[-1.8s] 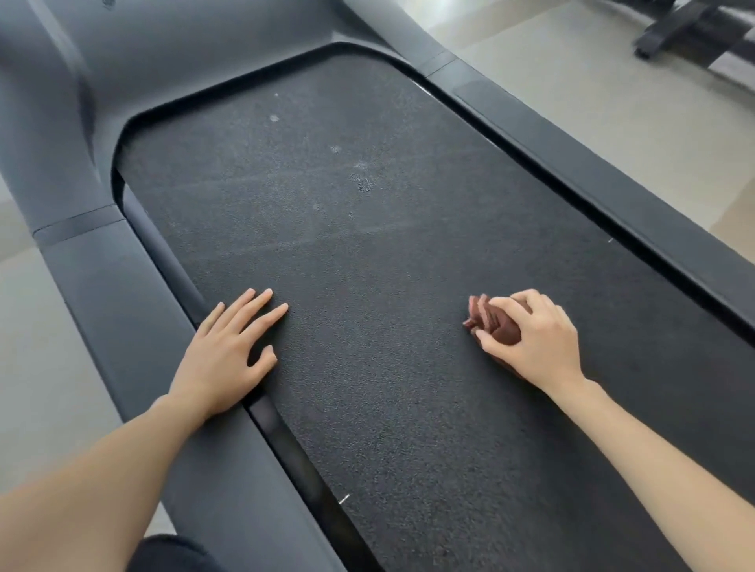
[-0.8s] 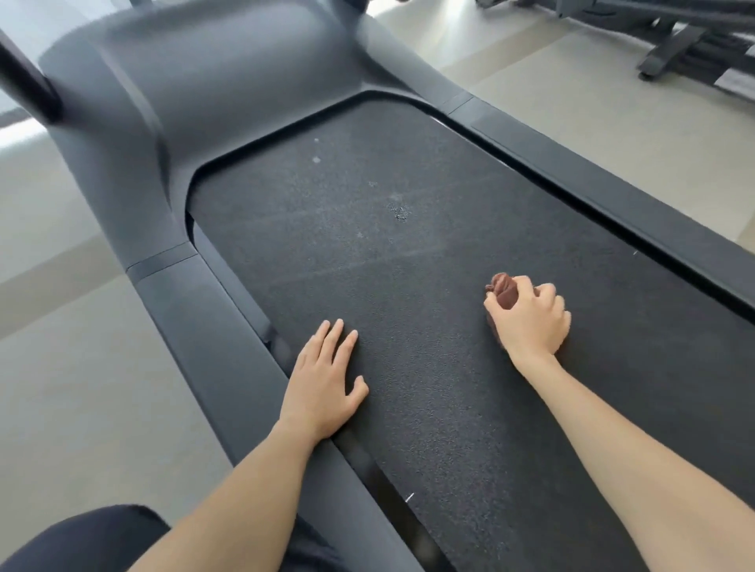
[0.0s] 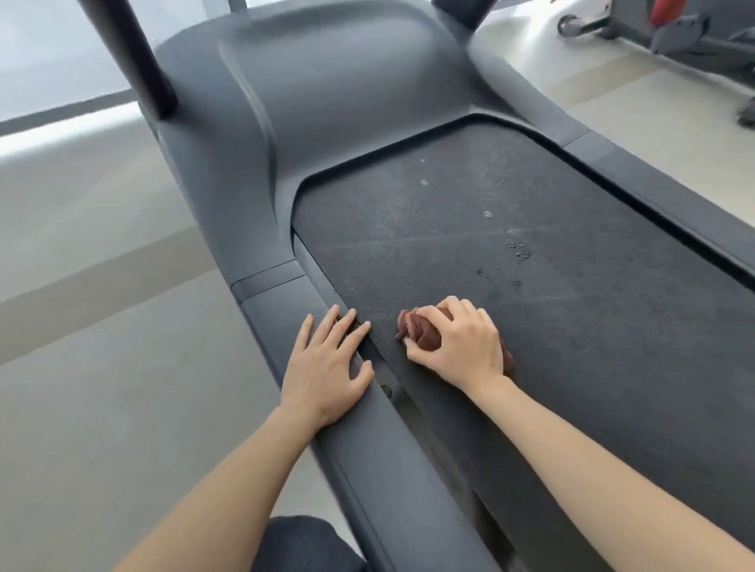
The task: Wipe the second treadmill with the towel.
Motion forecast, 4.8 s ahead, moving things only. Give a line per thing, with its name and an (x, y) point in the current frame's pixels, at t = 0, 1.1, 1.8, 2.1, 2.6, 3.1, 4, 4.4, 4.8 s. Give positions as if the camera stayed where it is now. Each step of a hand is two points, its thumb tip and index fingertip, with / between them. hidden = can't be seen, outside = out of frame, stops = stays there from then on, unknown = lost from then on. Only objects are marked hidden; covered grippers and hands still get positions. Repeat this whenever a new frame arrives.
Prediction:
brown towel: (429, 334) (450, 304) (355, 217) (354, 210) (405, 348) (386, 287) (517, 233) (466, 305) (498, 193)
left hand: (371, 358)/(368, 316) (364, 324)/(374, 289) (330, 293)/(328, 257) (332, 294)/(331, 256) (329, 295)/(330, 259) (332, 296)/(331, 258) (414, 309)/(417, 269) (367, 281)/(372, 246) (359, 280)/(368, 244)
right hand: (410, 337)/(423, 319) (425, 305)/(448, 288) (338, 221)/(354, 210) (337, 213)/(352, 199) (384, 354)/(393, 331) (365, 291)/(377, 276) (502, 231)/(524, 225) (449, 310)/(463, 293) (484, 192)/(508, 189)

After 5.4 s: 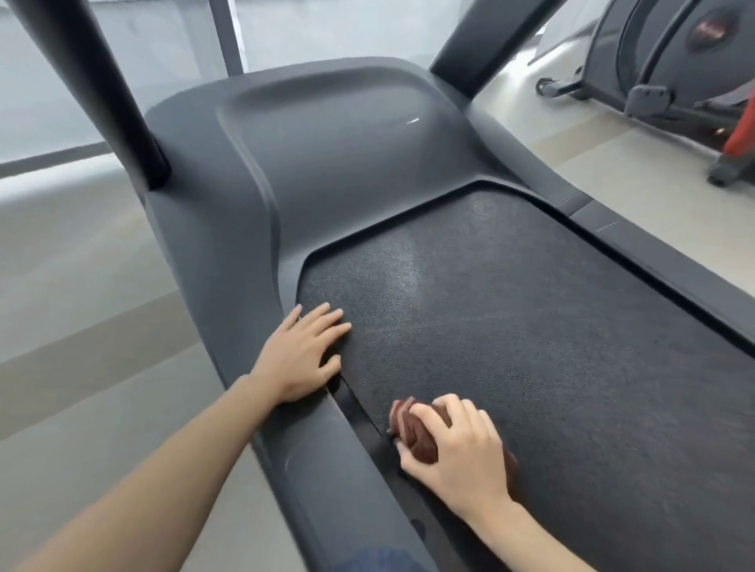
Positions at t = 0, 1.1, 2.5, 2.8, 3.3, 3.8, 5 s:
brown towel: (425, 436) (346, 355) (361, 295) (424, 232) (361, 373) (381, 306) outside
left hand: (341, 351)/(351, 315) (297, 321)/(296, 281) (302, 328)/(311, 305) (301, 330)/(311, 306) (302, 330)/(309, 307) (303, 330)/(310, 305) (461, 471)/(472, 415)
right hand: (403, 445)/(418, 418) (327, 360)/(339, 342) (344, 306)/(357, 287) (409, 232)/(430, 225) (342, 381)/(357, 361) (363, 309)/(381, 296) (534, 570)/(560, 552)

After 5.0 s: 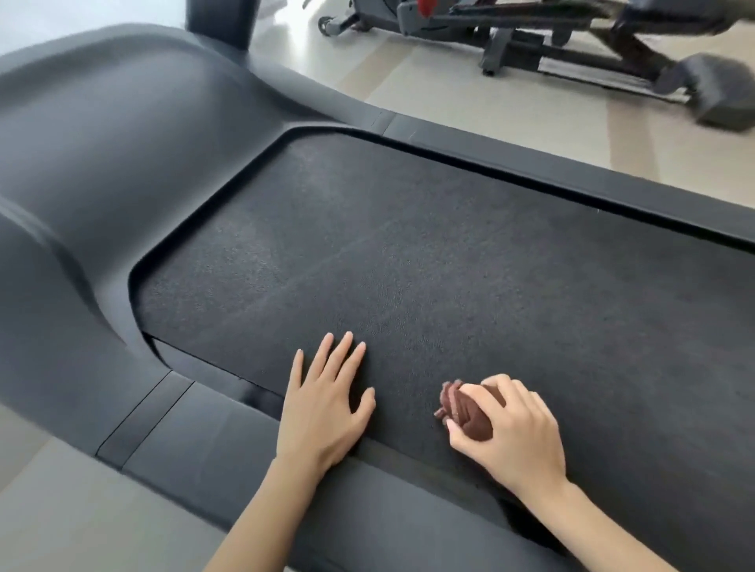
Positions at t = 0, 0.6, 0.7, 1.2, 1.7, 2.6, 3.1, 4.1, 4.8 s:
brown towel: (474, 415) (420, 452) (423, 451) (346, 419) (259, 376) (166, 324) (340, 409) (537, 431) (540, 518)
left hand: (367, 384)/(360, 336) (270, 384)/(273, 345) (261, 385)/(264, 349) (236, 378)/(240, 339) (176, 375)/(138, 340) (179, 374)/(144, 341) (180, 377)/(164, 344) (376, 377)/(373, 329) (387, 378)/(384, 336)
right hand: (452, 421)/(465, 397) (399, 460)/(405, 429) (402, 464)/(406, 439) (332, 450)/(338, 406) (240, 386)/(256, 362) (152, 332)/(151, 312) (320, 436)/(325, 392) (518, 432)/(529, 396) (514, 532)/(512, 486)

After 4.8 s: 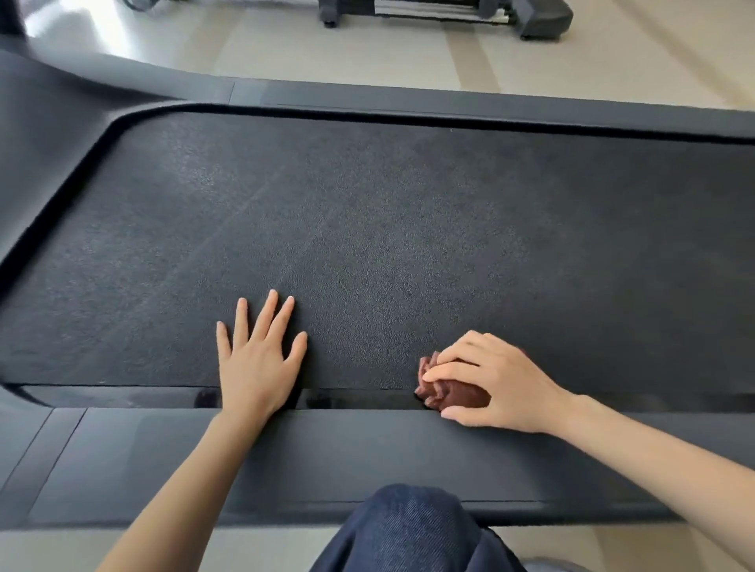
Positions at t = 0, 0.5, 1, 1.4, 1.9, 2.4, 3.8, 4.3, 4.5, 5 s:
brown towel: (458, 389) (376, 385) (649, 363) outside outside outside (744, 394) outside outside hidden
left hand: (301, 330)/(287, 294) (303, 331)/(290, 294) (462, 340)/(449, 301) (541, 357)/(536, 322) (687, 393)/(647, 368) outside/(703, 331) (702, 406)/(649, 346) (727, 400)/(683, 355) outside unknown
right hand: (441, 409)/(431, 375) (361, 418)/(351, 374) (621, 355)/(630, 327) outside outside outside (726, 421)/(702, 386) outside outside unknown

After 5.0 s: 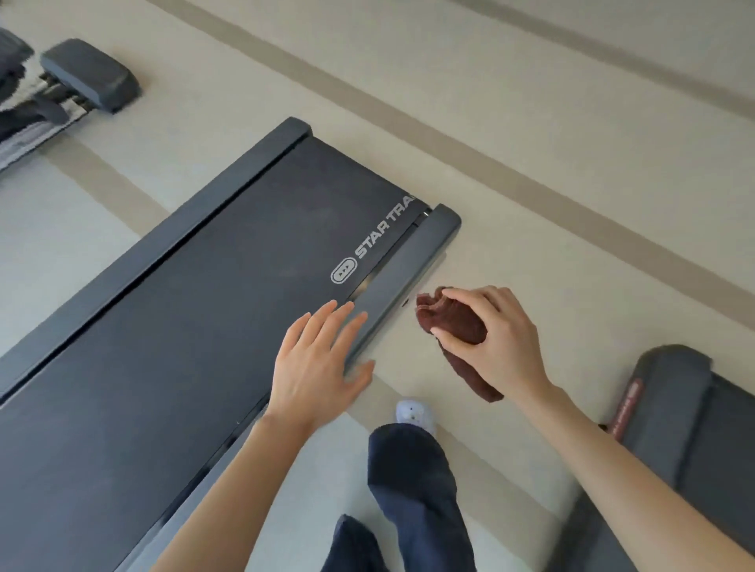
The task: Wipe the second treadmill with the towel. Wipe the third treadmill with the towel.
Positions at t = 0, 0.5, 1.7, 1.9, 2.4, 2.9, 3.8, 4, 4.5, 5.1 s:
brown towel: (460, 331) (751, 303) outside outside outside outside outside outside outside outside
left hand: (368, 359)/(357, 319) (553, 243)/(521, 206) outside outside outside outside outside outside outside outside
right hand: (437, 324)/(447, 291) (708, 278)/(734, 233) outside outside outside outside outside outside outside outside

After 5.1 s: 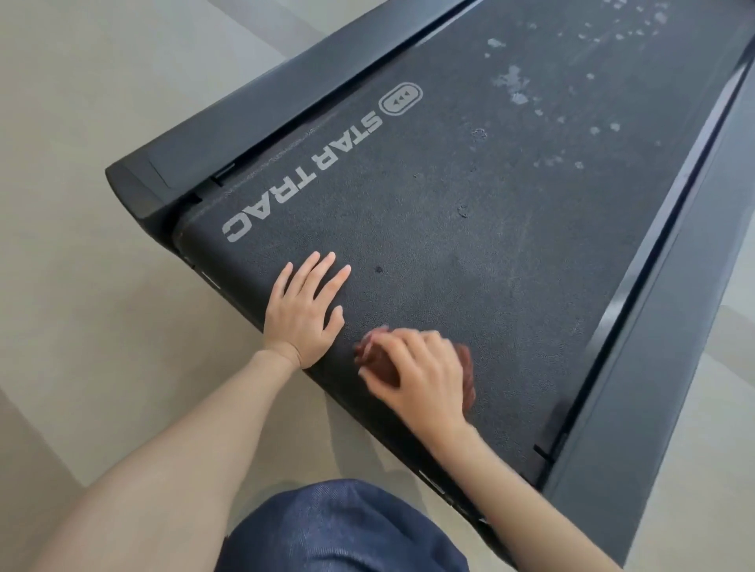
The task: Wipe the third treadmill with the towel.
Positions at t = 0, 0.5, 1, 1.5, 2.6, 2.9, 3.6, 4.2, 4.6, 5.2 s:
brown towel: (407, 366) (466, 318) (564, 299) (562, 294) (538, 273) (568, 202) (582, 196) (629, 195) (620, 237) (694, 159)
left hand: (337, 305)/(343, 269) (337, 305)/(343, 272) (444, 319)/(462, 293) (473, 344)/(477, 307) (471, 343)/(467, 307) (463, 337)/(470, 303) (518, 330)/(463, 303) (521, 331)/(463, 302) (531, 328)/(473, 304) (594, 236)/(569, 212)
right hand: (366, 361)/(379, 338) (434, 311)/(451, 289) (537, 290)/(557, 274) (539, 291)/(549, 271) (517, 272)/(528, 251) (545, 197)/(562, 184) (561, 194)/(575, 180) (609, 193)/(624, 175) (606, 245)/(606, 217) (681, 147)/(695, 134)

